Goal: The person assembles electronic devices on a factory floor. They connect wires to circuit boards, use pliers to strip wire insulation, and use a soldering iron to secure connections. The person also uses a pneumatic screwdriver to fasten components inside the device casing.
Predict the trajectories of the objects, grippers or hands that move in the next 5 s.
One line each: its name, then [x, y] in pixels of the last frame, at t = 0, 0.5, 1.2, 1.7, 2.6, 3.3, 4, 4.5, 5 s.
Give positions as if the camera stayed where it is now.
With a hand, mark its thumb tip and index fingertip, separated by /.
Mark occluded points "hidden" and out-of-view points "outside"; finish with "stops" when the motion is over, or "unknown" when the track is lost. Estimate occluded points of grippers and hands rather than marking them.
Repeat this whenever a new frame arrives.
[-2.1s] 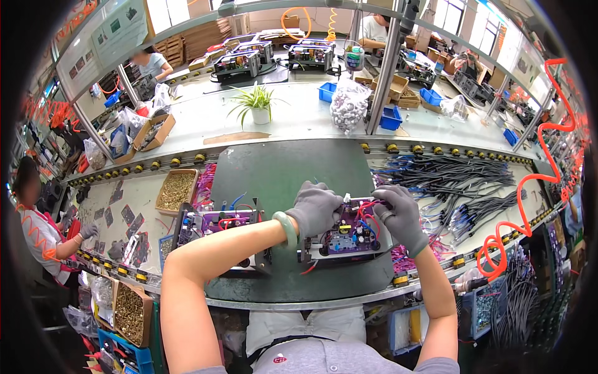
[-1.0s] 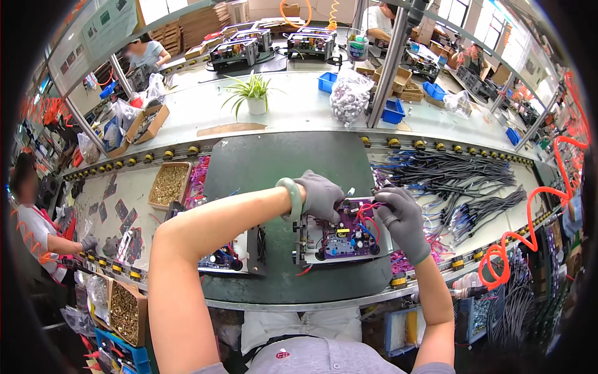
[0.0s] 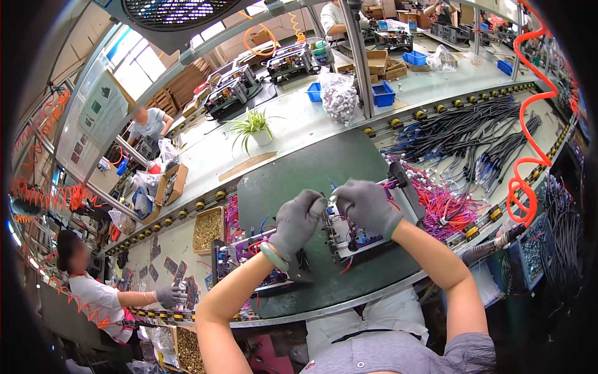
metal device chassis with purple circuit board: [372, 221] [371, 217] [365, 220] [364, 198] stops
black power cable: hidden hidden hidden hidden [456, 219] [322, 294] [298, 258] [306, 260] [298, 262]
left hand: [326, 201]/[316, 198] [329, 219]/[317, 222] [323, 224]/[326, 217] [291, 201]/[291, 189] [319, 260]/[322, 231] [313, 299]/[313, 291] [287, 270]/[284, 260] [297, 270]/[292, 265] [241, 269]/[246, 265]
right hand: [342, 202]/[337, 199] [347, 207]/[344, 205] [369, 272]/[364, 270] [427, 201]/[425, 199] [466, 162]/[464, 140] [328, 298]/[314, 286] [305, 260]/[308, 254] [317, 262]/[318, 259] [310, 250]/[304, 248]

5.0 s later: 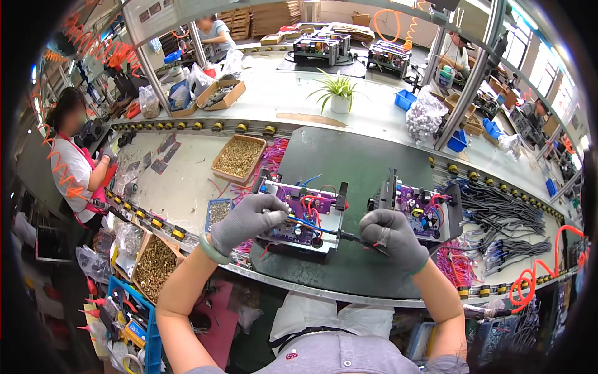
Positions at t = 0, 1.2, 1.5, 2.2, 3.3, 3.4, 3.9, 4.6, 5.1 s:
metal device chassis with purple circuit board: [420, 211] [420, 211] [420, 211] [420, 211] [420, 211] [420, 211] [420, 211] [406, 213] [409, 213]
black power cable: [353, 237] [417, 256] stops
left hand: [283, 214]/[287, 212] [321, 208]/[319, 208] [323, 211]/[320, 207] [327, 214]/[323, 209] [317, 208]/[313, 205] [318, 208]/[315, 205] [322, 205]/[320, 201] [364, 216]/[354, 209] [365, 221]/[361, 216]
right hand: [367, 232]/[361, 227] [332, 228]/[352, 192] [334, 227]/[353, 194] [333, 228]/[349, 194] [330, 224]/[350, 193] [330, 225]/[350, 193] [333, 223]/[343, 198] [446, 217]/[434, 217] [461, 229]/[468, 218]

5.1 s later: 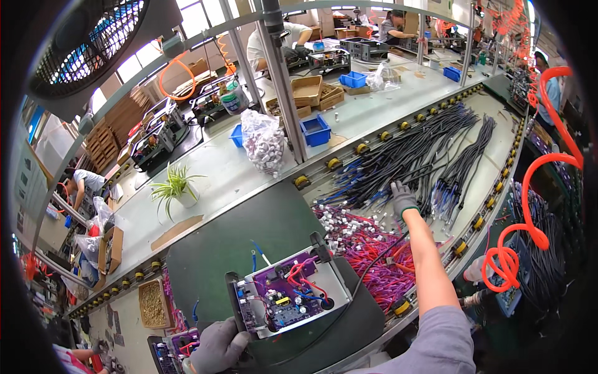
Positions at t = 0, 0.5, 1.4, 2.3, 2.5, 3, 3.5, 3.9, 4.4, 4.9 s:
metal device chassis with purple circuit board: [289, 295] [294, 293] [285, 293] [291, 316] [291, 316] [291, 316] [303, 288] [299, 285] [301, 294] [303, 282]
black power cable: [416, 178] [390, 177] [356, 268] [349, 284] [351, 290] [357, 279] [349, 274] [346, 274] [352, 283] [348, 278]
left hand: [248, 335]/[247, 326] [255, 326]/[247, 319] [341, 279]/[341, 268] [288, 288]/[287, 278] [318, 253]/[321, 250] [327, 250]/[326, 247] [312, 259]/[312, 257] [317, 257]/[317, 256] [327, 253]/[323, 253] [317, 256]/[311, 258]
right hand: [396, 201]/[396, 184] [380, 187]/[383, 179] [363, 266]/[358, 258] [364, 271]/[355, 251] [338, 250]/[328, 227] [330, 245]/[330, 236] [338, 242]/[335, 223] [335, 245]/[334, 237] [327, 250]/[332, 245] [336, 247]/[331, 231]

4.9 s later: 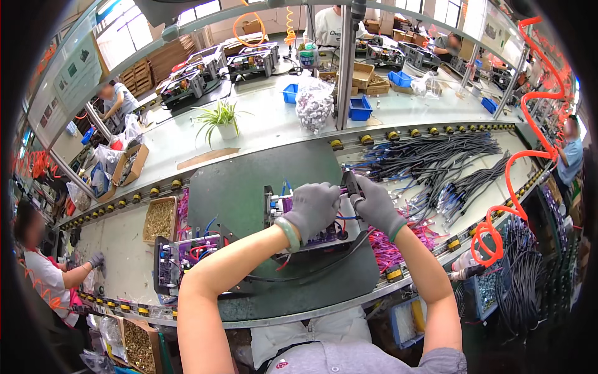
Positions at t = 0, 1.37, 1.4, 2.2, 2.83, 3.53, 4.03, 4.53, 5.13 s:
metal device chassis with purple circuit board: [316, 223] [315, 221] [314, 220] [318, 219] [324, 216] [317, 210] [328, 208] [353, 191] [314, 217]
device chassis with purple circuit board and red switch: [192, 264] [193, 270] [191, 271] [206, 264] [206, 263] [202, 266] stops
black power cable: [361, 218] [377, 237] stops
left hand: [338, 197]/[331, 199] [157, 251]/[158, 240] [151, 262]/[151, 250] [207, 300]/[184, 288] [209, 293]/[186, 285] [153, 348]/[144, 346] [174, 371]/[171, 369] [192, 350]/[198, 350] [183, 338]/[189, 341]
right hand: [354, 195]/[352, 182] [357, 191]/[354, 175] [357, 191]/[353, 175] [365, 187]/[361, 175] [373, 179]/[369, 170] [373, 179]/[368, 164] [380, 170]/[376, 158] [399, 163]/[393, 157] [363, 182]/[362, 175]

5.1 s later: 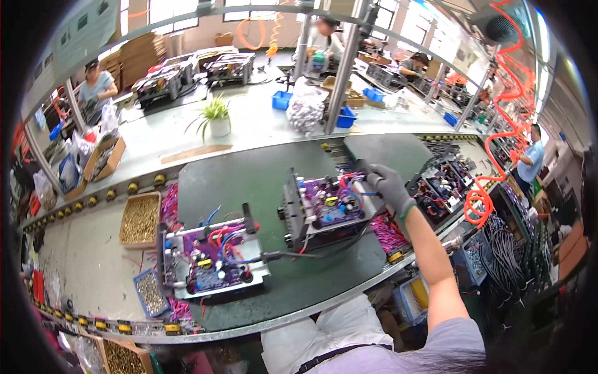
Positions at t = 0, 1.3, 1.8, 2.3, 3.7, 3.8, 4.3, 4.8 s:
metal device chassis with purple circuit board: [329, 206] [351, 242] [343, 243] [337, 254] [340, 263] stops
thin metal hook tool: hidden [406, 282] [410, 218] [401, 215] [404, 271] [406, 265] [391, 274] [393, 261]
left hand: [170, 358]/[177, 361] [384, 279]/[393, 279] [325, 270]/[317, 247] [312, 281]/[316, 272] [311, 289]/[320, 283] stops
right hand: [369, 175]/[366, 170] [437, 292]/[419, 290] [434, 206]/[415, 217] [409, 208]/[398, 219] [405, 284]/[404, 270] [409, 276]/[409, 265] [391, 288]/[388, 272] [390, 272]/[392, 261]

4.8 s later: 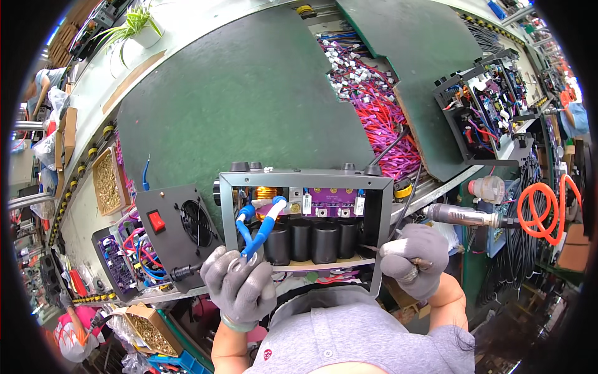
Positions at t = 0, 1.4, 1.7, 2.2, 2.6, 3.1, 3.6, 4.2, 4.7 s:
thin metal hook tool: [385, 253] [387, 258] [382, 255] [391, 267] [428, 267] [400, 264] [384, 253] [386, 252] [417, 257]
right hand: [373, 272]/[384, 254] [380, 281]/[389, 259] [370, 268]/[377, 250] [381, 287]/[388, 266] [436, 303]/[434, 269] [408, 285]/[409, 273] [373, 263]/[383, 255] [387, 264]/[386, 258] [437, 292]/[438, 261]

